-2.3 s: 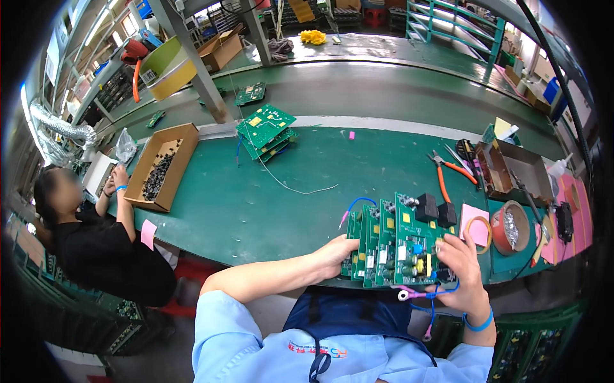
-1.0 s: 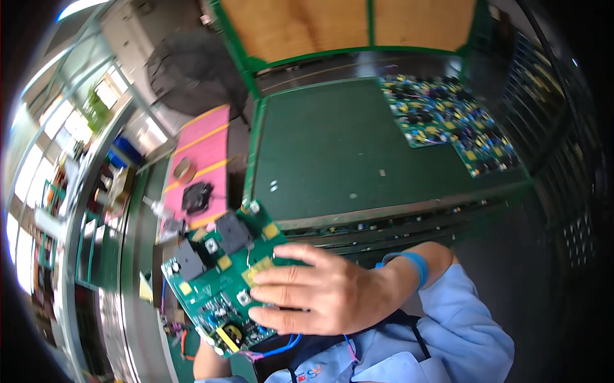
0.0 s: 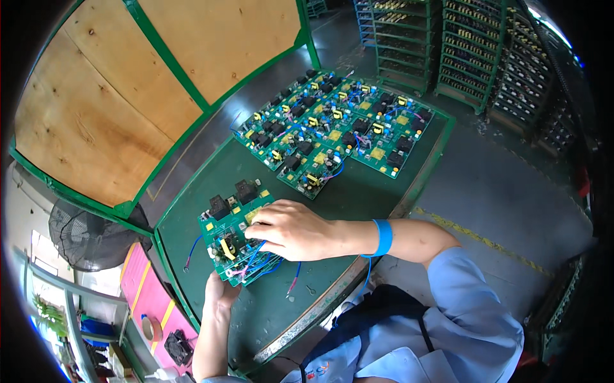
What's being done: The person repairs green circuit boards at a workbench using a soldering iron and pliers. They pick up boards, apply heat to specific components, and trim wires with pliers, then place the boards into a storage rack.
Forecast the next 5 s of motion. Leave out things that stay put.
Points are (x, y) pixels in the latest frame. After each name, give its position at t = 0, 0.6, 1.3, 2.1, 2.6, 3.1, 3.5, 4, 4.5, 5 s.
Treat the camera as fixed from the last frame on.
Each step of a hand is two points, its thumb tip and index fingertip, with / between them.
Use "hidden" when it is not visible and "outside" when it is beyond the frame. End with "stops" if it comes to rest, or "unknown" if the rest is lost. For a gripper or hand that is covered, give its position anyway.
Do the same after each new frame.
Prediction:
green circuit board with blue wire: (240, 230) (343, 187) (356, 183) (305, 203) stops
green circuit board with blue wire: hidden (234, 237) (238, 244) (229, 160) stops
green circuit board with blue wire: hidden hidden hidden (257, 256) (253, 253) (221, 185) (247, 185) stops
green circuit board with blue wire: hidden hidden hidden hidden hidden (227, 245) (247, 246) (239, 246) (180, 207) (187, 206)
green circuit board with blue wire: hidden hidden hidden hidden hidden hidden hidden hidden (252, 250) (280, 250)
left hand: (225, 261)/(234, 252) (256, 284)/(236, 256) (238, 289)/(217, 265) (230, 181)/(217, 173) (218, 175)/(207, 165) (188, 267)/(176, 253) (258, 287)/(241, 259) (247, 281)/(230, 263) (195, 247)/(177, 235) (196, 222)/(185, 214)
right hand: (264, 248)/(251, 234) (375, 222)/(366, 206) (383, 200)/(372, 193) (308, 196)/(294, 186) (273, 264)/(254, 246) (247, 194)/(236, 186) (269, 188)/(257, 188) (245, 165)/(241, 158) (279, 271)/(266, 265) (322, 275)/(301, 265)

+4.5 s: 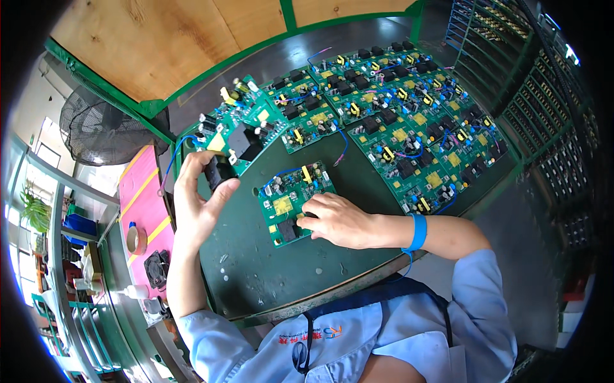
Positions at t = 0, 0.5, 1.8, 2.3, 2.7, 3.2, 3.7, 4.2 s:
green circuit board with blue wire: (240, 126) (229, 124) (245, 112) stops
green circuit board with blue wire: (296, 202) (342, 221) (251, 152) stops
green circuit board with blue wire: hidden (291, 202) (300, 201) (306, 198) (327, 183) (335, 165) (330, 159) (329, 165)
left hand: (239, 182)/(218, 159) (232, 145)/(222, 132) (303, 237)/(305, 216) (308, 232)/(310, 215) (331, 219)/(335, 203) (346, 197)/(347, 184) (343, 186)/(344, 173) (341, 272)/(344, 258)
right hand: (315, 235)/(306, 224) (371, 263)/(360, 246) (266, 169)/(258, 157) (280, 148)/(272, 134) (344, 132)/(347, 132) (332, 117)/(336, 115) (364, 177)/(353, 156) (356, 170)/(348, 153)

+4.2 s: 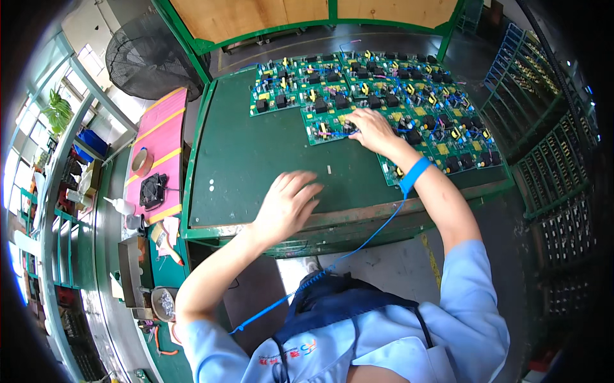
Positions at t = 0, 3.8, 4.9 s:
green circuit board with blue wire: hidden outside (139, 379)
left hand: (312, 204)/(318, 187) outside outside/(145, 382)
right hand: (353, 136)/(349, 119) outside (222, 372)/(216, 372)

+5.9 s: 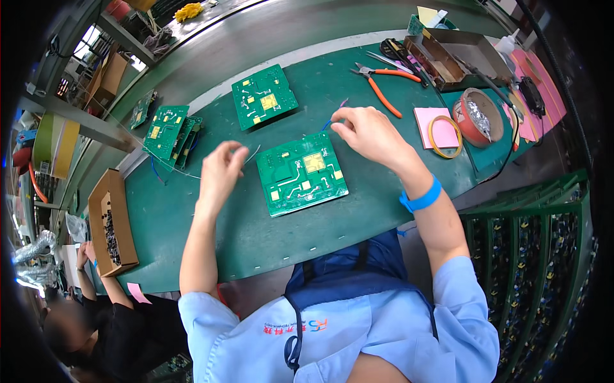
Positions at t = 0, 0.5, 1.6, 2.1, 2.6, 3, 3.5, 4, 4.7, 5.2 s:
green circuit board with blue wire: (301, 174) (299, 174) (300, 172) (300, 175) (300, 174) (300, 174) (299, 174) (300, 171) (301, 176) (314, 192)
orange-handled cutting pliers: (379, 81) (379, 81) (372, 73) (349, 138) (348, 138) (353, 128) (380, 78) stops
left hand: (243, 151)/(240, 148) (263, 175)/(266, 158) (267, 175)/(269, 159) (265, 176)/(270, 158) (267, 176)/(271, 160) (268, 177)/(270, 161) (265, 175)/(271, 162) (267, 174)/(273, 160) (269, 179)/(268, 156) (275, 209)/(284, 202)
right hand: (338, 132)/(337, 121) (325, 145)/(317, 134) (378, 88)/(388, 74) (374, 146)/(366, 124) (372, 145)/(365, 126) (370, 142)/(366, 122) (361, 96)/(371, 87) (324, 120)/(318, 114) (322, 134)/(314, 122) (364, 218)/(358, 211)

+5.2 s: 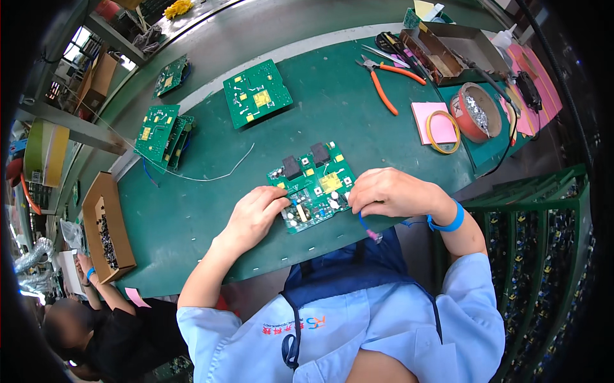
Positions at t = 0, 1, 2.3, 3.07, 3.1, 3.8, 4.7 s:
green circuit board with blue wire: (257, 94) (261, 92) (300, 122) (295, 119) (293, 117) (291, 116) (287, 90)
orange-handled cutting pliers: (384, 77) (384, 77) (384, 77) (384, 77) (384, 77) (380, 69) (369, 101)
left hand: (273, 207)/(283, 200) (246, 114)/(241, 106) (253, 112)/(266, 100) (262, 118)/(262, 100) (261, 117)/(260, 99) (261, 115)/(260, 100) (264, 124)/(238, 99)
right hand: (365, 216)/(359, 210) (330, 111)/(325, 111) (345, 98)/(320, 106) (354, 91)/(346, 86) (362, 89)/(359, 78) (385, 86)/(397, 65) (382, 129)/(388, 94)

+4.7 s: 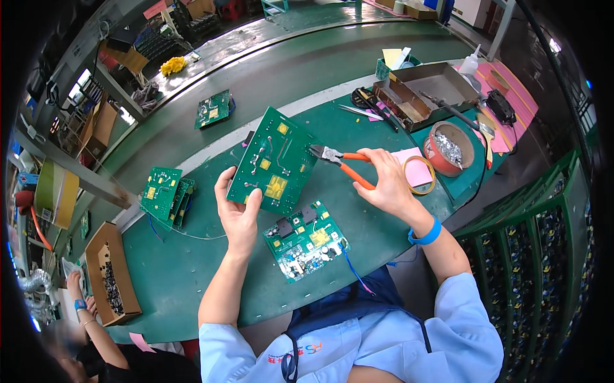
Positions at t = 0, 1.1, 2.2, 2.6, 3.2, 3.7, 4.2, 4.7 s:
green circuit board with blue wire: (274, 163) (276, 163) (273, 172) (270, 179) (265, 186) (269, 192) (263, 180) (276, 196)
orange-handled cutting pliers: (345, 162) (348, 165) (343, 165) (337, 168) (344, 153) (360, 147) stops
left hand: (258, 191)/(235, 169) (257, 190)/(233, 168) (256, 188)/(239, 170) (254, 191)/(238, 174) (243, 198)/(231, 181) (237, 200)/(234, 182) (238, 199)/(226, 170) (244, 223)/(251, 191)
right hand: (360, 184)/(362, 152) (362, 187)/(364, 158) (366, 175)/(362, 152) (366, 168)/(356, 151) (352, 179)/(354, 154) (337, 164)/(336, 148) (312, 181)/(302, 166) (316, 185)/(307, 175)

